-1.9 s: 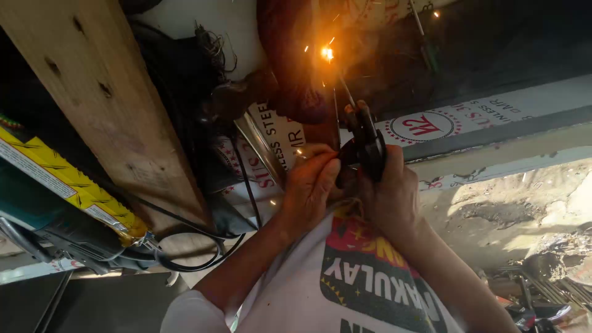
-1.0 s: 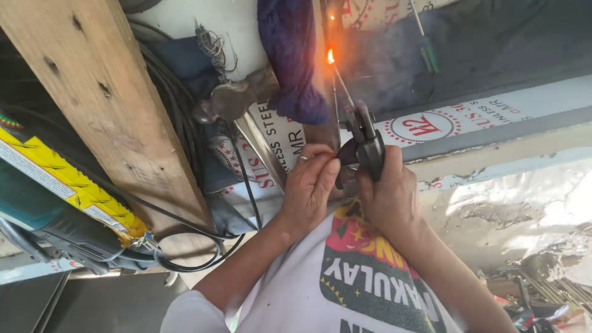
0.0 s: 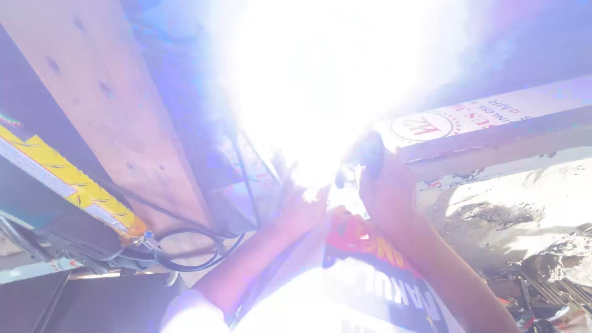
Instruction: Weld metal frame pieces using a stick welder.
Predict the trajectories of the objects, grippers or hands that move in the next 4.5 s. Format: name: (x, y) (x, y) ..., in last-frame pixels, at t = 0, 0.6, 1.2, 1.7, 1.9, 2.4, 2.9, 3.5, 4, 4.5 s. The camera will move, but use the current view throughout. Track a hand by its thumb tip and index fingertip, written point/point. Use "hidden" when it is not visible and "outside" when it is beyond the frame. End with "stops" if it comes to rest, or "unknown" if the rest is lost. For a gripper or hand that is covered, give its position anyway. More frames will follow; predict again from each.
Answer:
black electrode holder with welding rod: (369, 148) (365, 143) (363, 146) (362, 148) (363, 148) (362, 152) (377, 179) (508, 160) (493, 159) (490, 176)
left hand: (333, 163)/(337, 163) (332, 166)/(337, 162) (332, 166)/(336, 165) (331, 168)/(334, 171) (333, 168)/(335, 168) (331, 175)/(338, 175) (363, 211)/(358, 200) (364, 194)/(358, 188) unknown
right hand: (362, 168)/(379, 142) (361, 170)/(378, 154) (359, 173)/(376, 157) (359, 174)/(375, 159) (359, 175)/(375, 159) (356, 177)/(371, 161) (371, 196)/(384, 181) (477, 179)/(486, 178) (460, 175)/(465, 173) (456, 183)/(462, 181)

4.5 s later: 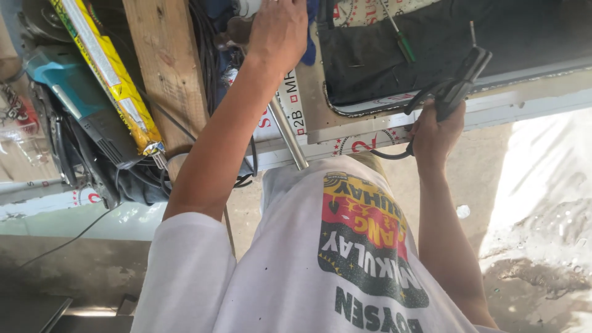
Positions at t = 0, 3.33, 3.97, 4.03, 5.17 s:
black electrode holder with welding rod: (458, 88) (402, 56) (331, 72) (334, 77) (358, 96)
steel-blue rag: hidden outside (226, 3) stops
left hand: (294, 19)/(297, 2) outside (375, 108)/(369, 108) (381, 111)/(370, 114) (391, 105)/(381, 121)
right hand: (429, 100)/(435, 100) (385, 77)/(387, 76) outside outside outside

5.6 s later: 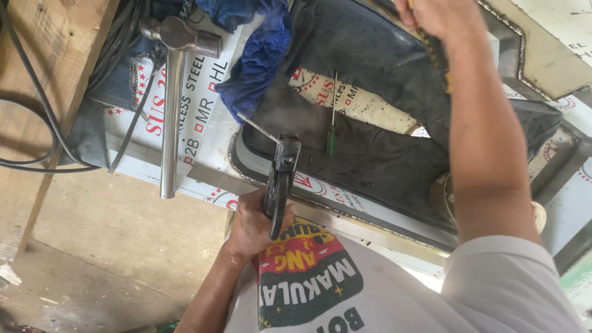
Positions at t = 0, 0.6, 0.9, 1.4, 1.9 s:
yellow-handled chipping hammer: (424, 32) (404, 49) (393, 59) (375, 74) (350, 60)

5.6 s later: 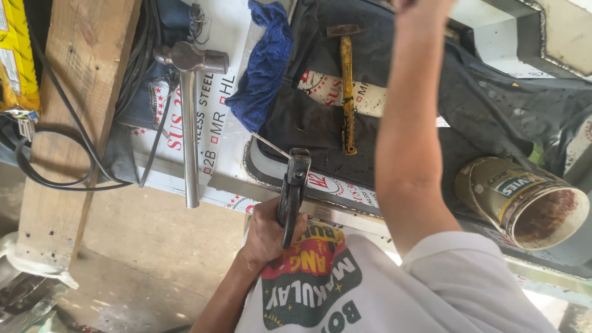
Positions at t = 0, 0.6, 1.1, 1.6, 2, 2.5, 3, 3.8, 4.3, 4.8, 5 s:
black electrode holder with welding rod: (293, 192) (289, 198) (285, 195) (311, 218) (311, 219) (309, 219) (336, 227) (331, 224) (335, 227) (269, 210) (279, 225)
steel-blue rag: hidden hidden (388, 50) hidden hidden hidden (491, 250) (527, 220) (531, 210) (537, 194) (507, 206)
left hand: (304, 215)/(291, 216) (299, 220)/(290, 219) (303, 222)/(291, 222) (319, 246)/(311, 246) (315, 249)/(307, 250) (316, 247)/(309, 248) (332, 247)/(322, 240) (314, 249)/(309, 238) (314, 250)/(312, 241) (296, 242)/(287, 252) (301, 249)/(292, 257)

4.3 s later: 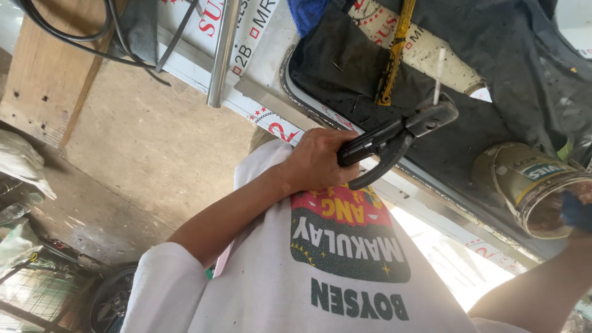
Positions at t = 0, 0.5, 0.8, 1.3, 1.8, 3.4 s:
black electrode holder with welding rod: (388, 139) (322, 97) (327, 117) (334, 109) (340, 102) (545, 107)
left hand: (353, 161)/(356, 149) (339, 143)/(325, 151) (342, 153)/(329, 158) (342, 144)/(331, 145) (349, 144)/(335, 143) unknown

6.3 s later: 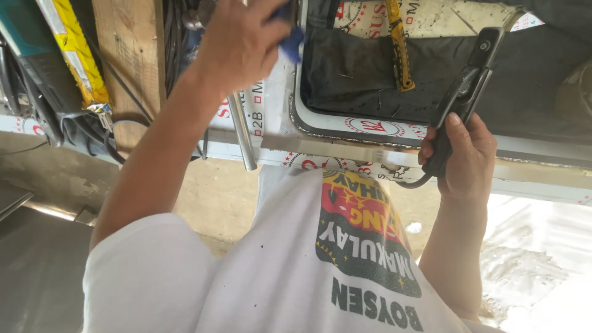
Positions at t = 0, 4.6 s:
black electrode holder with welding rod: (461, 106) (441, 95)
dark royal-blue cloth: (290, 32) (304, 101)
left hand: (277, 46)/(282, 31) (295, 72)/(295, 77)
right hand: (454, 115)/(442, 119) (434, 116)/(427, 113)

